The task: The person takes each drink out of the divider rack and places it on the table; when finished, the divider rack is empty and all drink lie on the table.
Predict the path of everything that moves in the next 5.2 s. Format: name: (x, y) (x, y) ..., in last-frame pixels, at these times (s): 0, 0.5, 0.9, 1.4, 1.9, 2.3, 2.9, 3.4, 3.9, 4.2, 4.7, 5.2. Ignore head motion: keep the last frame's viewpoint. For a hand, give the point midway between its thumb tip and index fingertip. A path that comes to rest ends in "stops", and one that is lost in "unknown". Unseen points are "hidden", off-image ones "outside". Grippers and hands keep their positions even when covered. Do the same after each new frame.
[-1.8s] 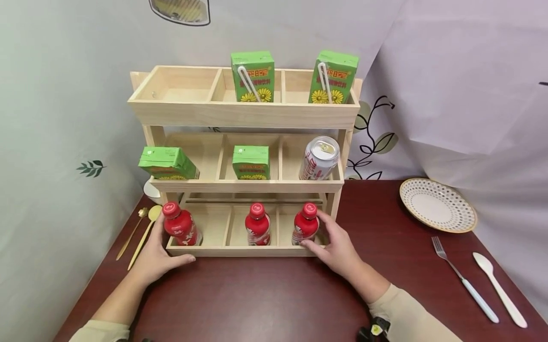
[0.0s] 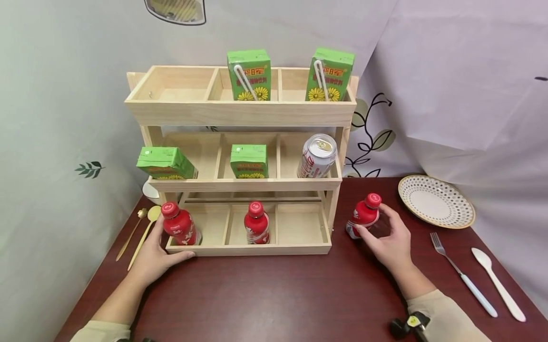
red drink bottle: (364, 216) (362, 207) (361, 196) (362, 181) (362, 171) (362, 168) (360, 168) stops
right hand: (367, 218) (363, 212) (363, 202) (362, 187) (361, 180) (363, 178) (360, 182) (361, 181) (362, 185) (355, 194) (321, 224) (274, 237)

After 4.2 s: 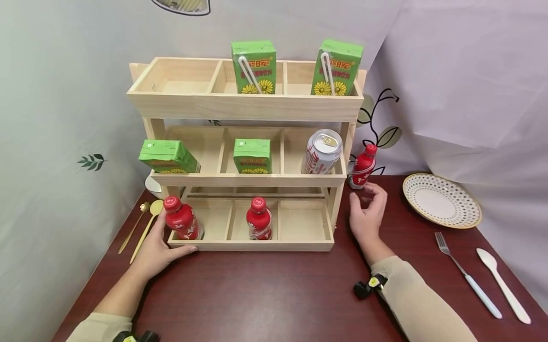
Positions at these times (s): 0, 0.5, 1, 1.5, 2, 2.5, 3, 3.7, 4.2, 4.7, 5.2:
red drink bottle: (259, 219) (259, 219) (259, 219) (259, 219) (259, 218) (266, 221) (282, 227) (324, 234) (351, 228) (367, 217) (381, 208)
right hand: (359, 191) (324, 221) (277, 234) (258, 222) (258, 223) (265, 224) (276, 230) (326, 237) (354, 232) (373, 221) (386, 212)

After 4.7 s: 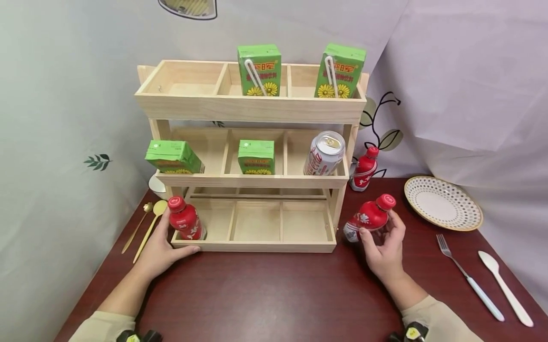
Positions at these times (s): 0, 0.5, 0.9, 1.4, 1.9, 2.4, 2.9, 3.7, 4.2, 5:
red drink bottle: (369, 218) (383, 209) (388, 203) (390, 193) (392, 184) (389, 177) stops
right hand: (375, 222) (388, 213) (392, 208) (394, 198) (394, 188) (393, 179) (392, 177) (387, 187) (373, 200) (306, 241)

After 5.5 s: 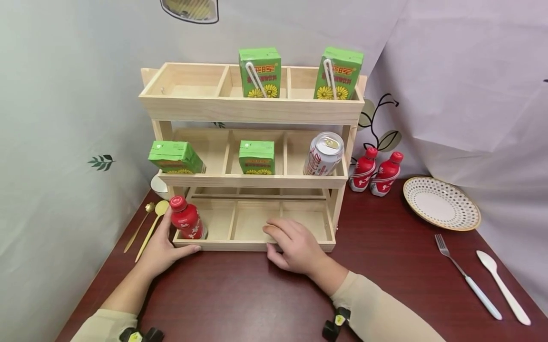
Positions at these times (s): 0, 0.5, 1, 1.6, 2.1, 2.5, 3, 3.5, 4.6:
red drink bottle: (187, 219) (187, 219) (187, 219) (183, 217) (183, 221) (188, 222) (196, 236) (223, 251) (340, 270)
right hand: (263, 238) (234, 234) (209, 234) (178, 223) (179, 223) (184, 225) (190, 239) (214, 254) (336, 269)

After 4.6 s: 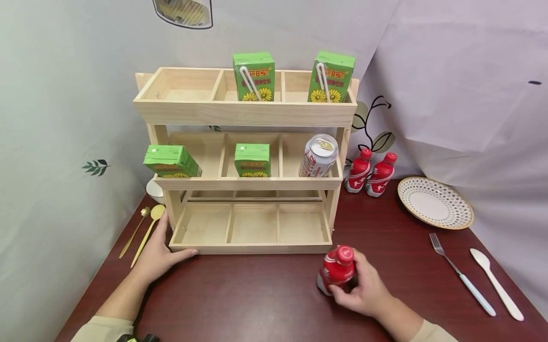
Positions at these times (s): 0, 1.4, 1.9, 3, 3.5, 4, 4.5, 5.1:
red drink bottle: (336, 270) (364, 194) (363, 187) (359, 190) stops
silver soda can: (319, 157) (319, 157) (319, 157) (319, 157) (319, 155) (323, 156) (327, 158) (357, 151)
right hand: (332, 269) (361, 196) (357, 198) (355, 176) (327, 155) (325, 156) (327, 159) (358, 148)

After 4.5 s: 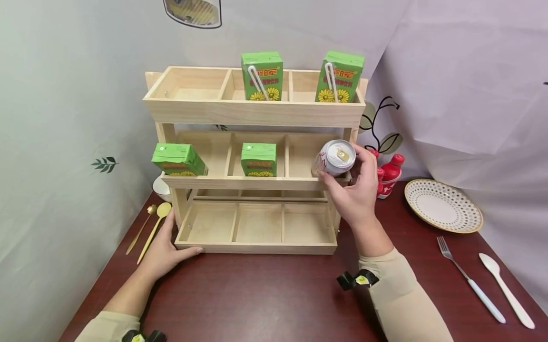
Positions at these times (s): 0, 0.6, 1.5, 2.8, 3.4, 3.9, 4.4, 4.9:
silver soda can: (334, 159) (365, 152) (423, 155) (395, 192) (394, 192) (390, 196) stops
right hand: (334, 160) (366, 149) (427, 147) (401, 184) (398, 184) (414, 172) (409, 149) (379, 146)

